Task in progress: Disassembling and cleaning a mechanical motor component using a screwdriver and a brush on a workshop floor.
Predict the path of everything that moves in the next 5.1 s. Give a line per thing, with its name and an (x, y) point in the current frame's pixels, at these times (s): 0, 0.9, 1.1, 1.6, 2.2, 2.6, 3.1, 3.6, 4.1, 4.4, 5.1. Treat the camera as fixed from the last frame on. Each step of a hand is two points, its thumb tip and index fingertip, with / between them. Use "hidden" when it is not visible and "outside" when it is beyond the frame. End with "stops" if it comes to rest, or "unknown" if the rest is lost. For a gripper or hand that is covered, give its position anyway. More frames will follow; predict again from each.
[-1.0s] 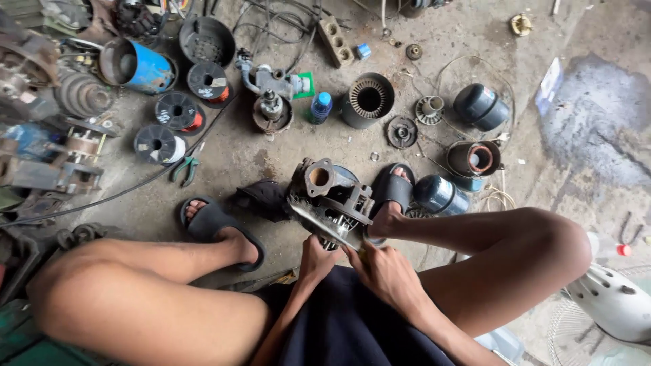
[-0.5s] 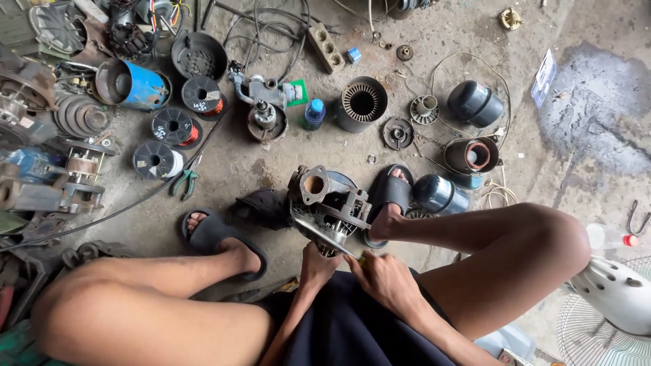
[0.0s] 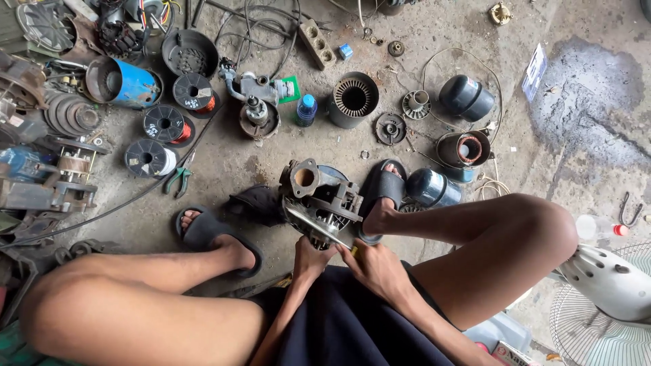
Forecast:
wire brush with yellow handle: (329, 235) (328, 230) (317, 218) (310, 216) (323, 225) (336, 235) (330, 227) (328, 227) (326, 224) (325, 223) (318, 217)
left hand: (334, 237)/(325, 245) (335, 242)/(330, 241) (332, 232)/(327, 245) (321, 225)/(326, 243) (341, 241)/(313, 222) (343, 244)/(313, 229) (345, 246)/(317, 221) (341, 242)/(323, 230) (338, 240)/(319, 223) (338, 239)/(319, 222) (336, 239)/(310, 219)
right hand: (340, 250)/(354, 255) (341, 244)/(360, 261) (326, 234)/(340, 242) (320, 232)/(337, 240) (334, 240)/(345, 245) (349, 249)/(367, 258) (339, 239)/(352, 246) (334, 238)/(349, 246) (336, 237)/(348, 243) (333, 237)/(346, 242) (329, 236)/(342, 240)

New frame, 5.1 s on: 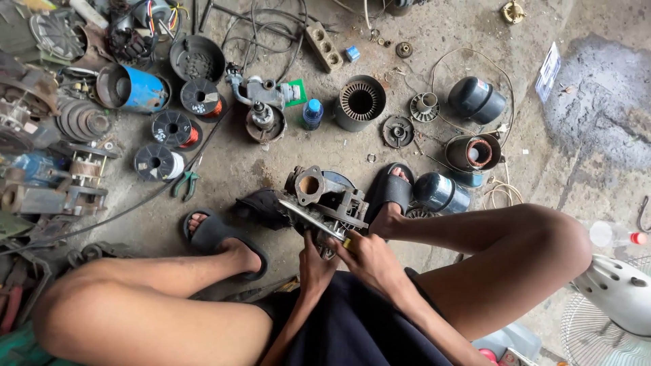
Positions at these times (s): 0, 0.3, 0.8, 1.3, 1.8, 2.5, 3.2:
wire brush with yellow handle: (323, 228) (341, 248) (335, 243) (341, 246) (352, 242) (353, 240) (358, 243)
right hand: (334, 247)/(348, 251) (348, 263)/(362, 269) (348, 251)/(356, 260) (350, 257)/(362, 271) (364, 257)/(380, 275) (365, 255)/(378, 272) (369, 255)/(378, 276)

